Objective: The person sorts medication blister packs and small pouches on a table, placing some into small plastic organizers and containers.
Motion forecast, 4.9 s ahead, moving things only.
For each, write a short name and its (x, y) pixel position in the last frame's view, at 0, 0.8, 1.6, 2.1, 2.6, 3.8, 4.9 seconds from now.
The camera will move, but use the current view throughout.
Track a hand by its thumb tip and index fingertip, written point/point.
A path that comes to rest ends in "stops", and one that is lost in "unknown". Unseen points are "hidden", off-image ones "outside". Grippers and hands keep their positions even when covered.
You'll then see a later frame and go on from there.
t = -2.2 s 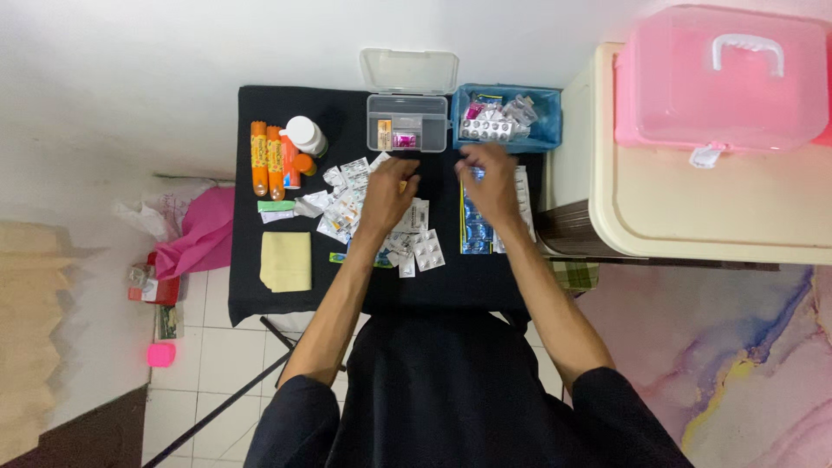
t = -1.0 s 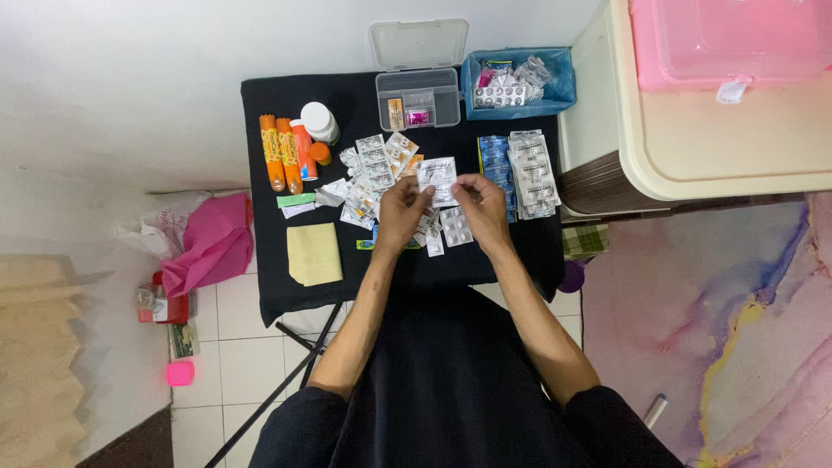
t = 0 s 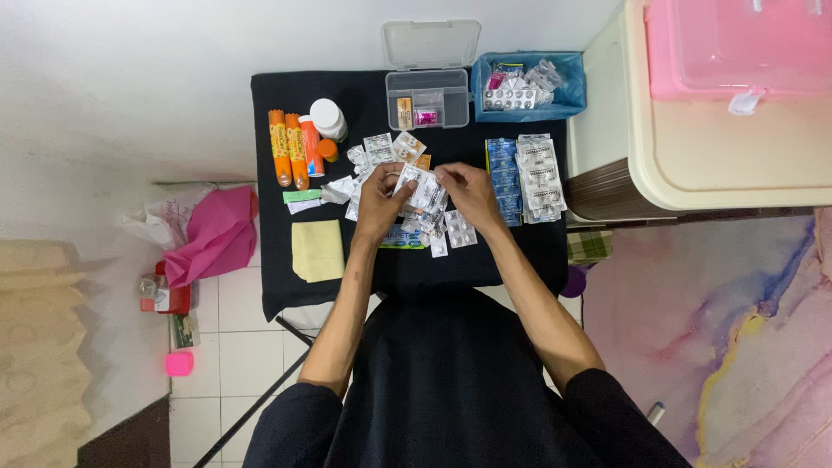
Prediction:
square white foil pill pack: (419, 189) (553, 162) (555, 158) (544, 158) (544, 158) hidden hidden
square white foil pill pack: hidden (443, 187) (443, 187) (443, 187) (440, 179) (541, 169) (556, 159)
left hand: (415, 183)/(409, 166) (527, 180)/(519, 163) (554, 182)/(547, 158) (447, 186)/(440, 174) (427, 208)/(414, 187) (536, 176)/(532, 180) (517, 172)/(510, 162)
right hand: (437, 174)/(435, 170) (571, 172)/(576, 160) (566, 191)/(582, 166) (481, 191)/(487, 171) (437, 190)/(443, 165) (550, 181)/(553, 165) (542, 192)/(555, 170)

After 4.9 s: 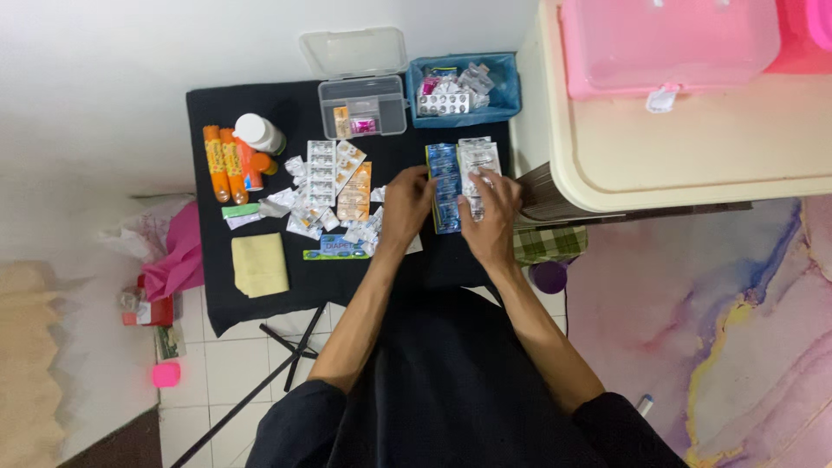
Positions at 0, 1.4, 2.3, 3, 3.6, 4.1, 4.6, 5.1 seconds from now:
small red packet: hidden (360, 222) (382, 188) (390, 172) stops
small silver blister piece: hidden (364, 201) (355, 205) (366, 194) (394, 194) (448, 103) (432, 104) (431, 102)
left hand: (435, 180)/(429, 170) (341, 206)/(338, 205) (333, 206)/(329, 205) (341, 194)/(344, 186) (366, 191)/(371, 188) (369, 183)/(366, 175) (418, 138)/(414, 102) (377, 148)/(379, 135)
right hand: (460, 199)/(470, 176) (367, 225)/(368, 209) (379, 192)/(379, 189) (359, 188)/(356, 186) (382, 197)/(385, 184) (430, 95)/(431, 88) (437, 107)/(432, 98) (414, 137)/(412, 127)

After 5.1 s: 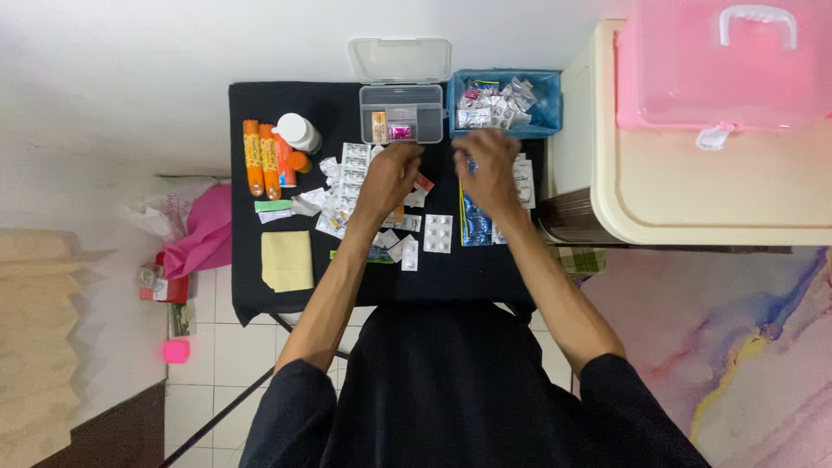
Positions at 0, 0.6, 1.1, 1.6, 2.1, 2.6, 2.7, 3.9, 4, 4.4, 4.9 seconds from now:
small blue foil pill piece: hidden (406, 204) (416, 205) (420, 199) (445, 189) (471, 116) stops
narrow white sachet with blue print: (408, 222) (408, 222) (408, 222) (408, 222) (408, 222) (408, 222) (408, 222) (398, 222) (399, 221) (398, 203) (401, 162)
left hand: (417, 163)/(420, 150) (398, 221)/(385, 194) (406, 210)/(408, 196) (412, 206)/(411, 203) (438, 189)/(440, 183) (424, 168)/(421, 160) (410, 177)/(406, 169) (372, 214)/(367, 205) (369, 213)/(368, 210) (376, 218)/(378, 195) (379, 164)/(376, 151)
right hand: (455, 155)/(454, 145) (407, 207)/(407, 198) (413, 213)/(420, 198) (425, 193)/(425, 183) (443, 187)/(442, 175) (472, 115)/(468, 107) (465, 119)/(461, 113) (407, 227)/(407, 223) (407, 226)/(407, 223) (400, 217)/(396, 208) (402, 164)/(401, 154)

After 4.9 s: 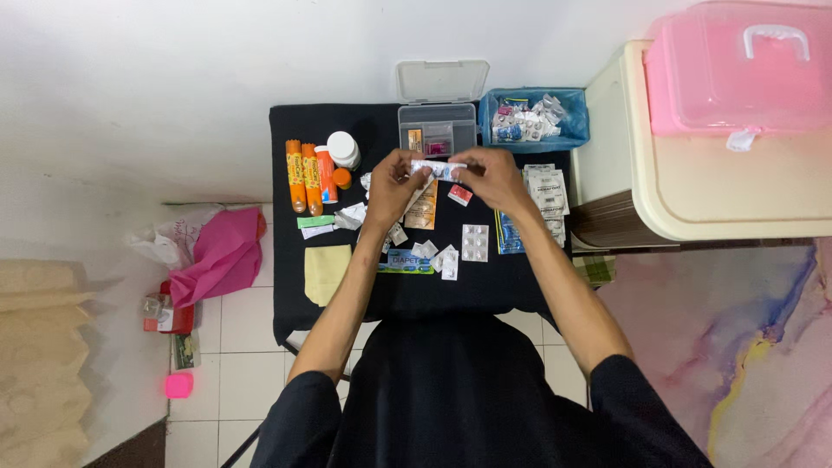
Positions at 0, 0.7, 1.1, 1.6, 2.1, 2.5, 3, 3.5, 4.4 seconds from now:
narrow white sachet with blue print: (438, 170) (429, 114) stops
long white blister pack: (397, 184) (397, 184) (397, 184) (390, 180) (403, 196) (494, 201) (505, 219) (490, 214) (512, 217)
silver six-pill blister pack: (474, 243) (474, 243) (474, 243) (474, 243) (474, 243) (473, 244) (472, 212) (482, 213) (511, 204)
left hand: (430, 170)/(425, 158) (422, 149)/(409, 123) (411, 181)/(398, 153) (399, 211)/(383, 183) (397, 213)/(395, 204) (474, 246)/(469, 220) (471, 225)/(473, 217) (494, 242)/(492, 231) (493, 209)/(491, 193)
right hand: (452, 170)/(450, 160) (443, 94)/(436, 92) (434, 115)/(430, 103) (395, 195)/(402, 180) (411, 215)/(413, 199) (493, 207)/(497, 194) (507, 223)/(519, 199) (500, 222)/(498, 214) (516, 215)/(520, 205)

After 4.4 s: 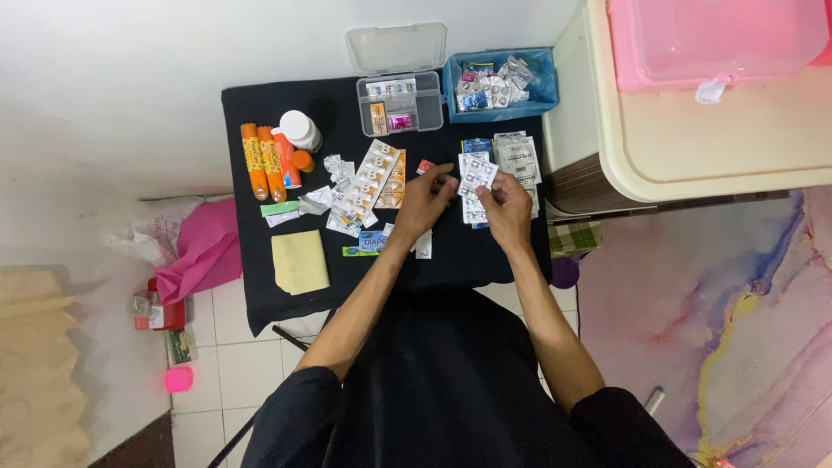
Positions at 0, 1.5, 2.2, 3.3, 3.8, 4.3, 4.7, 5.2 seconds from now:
small red packet: (425, 166) (433, 164) (400, 113) stops
long white and orange pill strip: (368, 179) (368, 179) (380, 158) (388, 173) (463, 183) (486, 181) (480, 179) (480, 179)
left hand: (455, 183)/(453, 167) (435, 168)/(426, 161) (379, 151)/(372, 145) (373, 165)/(374, 167) (458, 179)/(456, 181) (485, 176)/(470, 165) (403, 179)/(377, 161) (396, 177)/(391, 173)
right hand: (477, 187)/(481, 176) (442, 170)/(436, 149) (397, 108)/(394, 104) (391, 175)/(396, 159) (491, 177)/(495, 166) (512, 186)/(517, 173) (469, 193)/(471, 180) (415, 193)/(416, 177)

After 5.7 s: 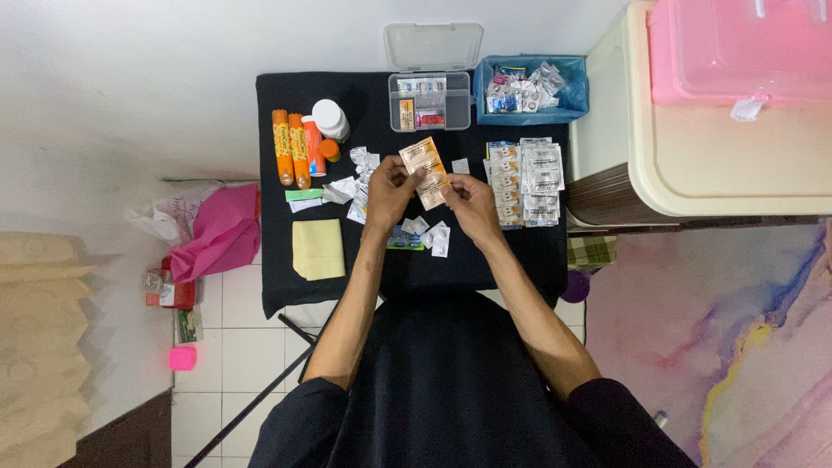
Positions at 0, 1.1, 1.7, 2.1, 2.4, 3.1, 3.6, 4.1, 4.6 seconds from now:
orange foil pill strip: (426, 173) (509, 182) (505, 179) stops
crumpled white foil pack: (341, 190) (341, 190) (341, 190) (341, 190) (340, 186) (356, 188) (391, 199) (432, 202) (520, 110)
left hand: (424, 172)/(418, 168) (514, 183)/(501, 171) (511, 188)/(490, 169) (375, 190)/(369, 184) (322, 209)/(321, 183) (332, 192)/(337, 191) (379, 206)/(374, 188) (424, 207)/(418, 185) (477, 145)/(473, 128)
right hand: (440, 189)/(438, 178) (550, 184)/(574, 156) (550, 185)/(573, 157) (459, 194)/(468, 168) (359, 217)/(355, 190) (351, 211)/(354, 182) (387, 203)/(386, 200) (434, 207)/(433, 197) (529, 112)/(537, 103)

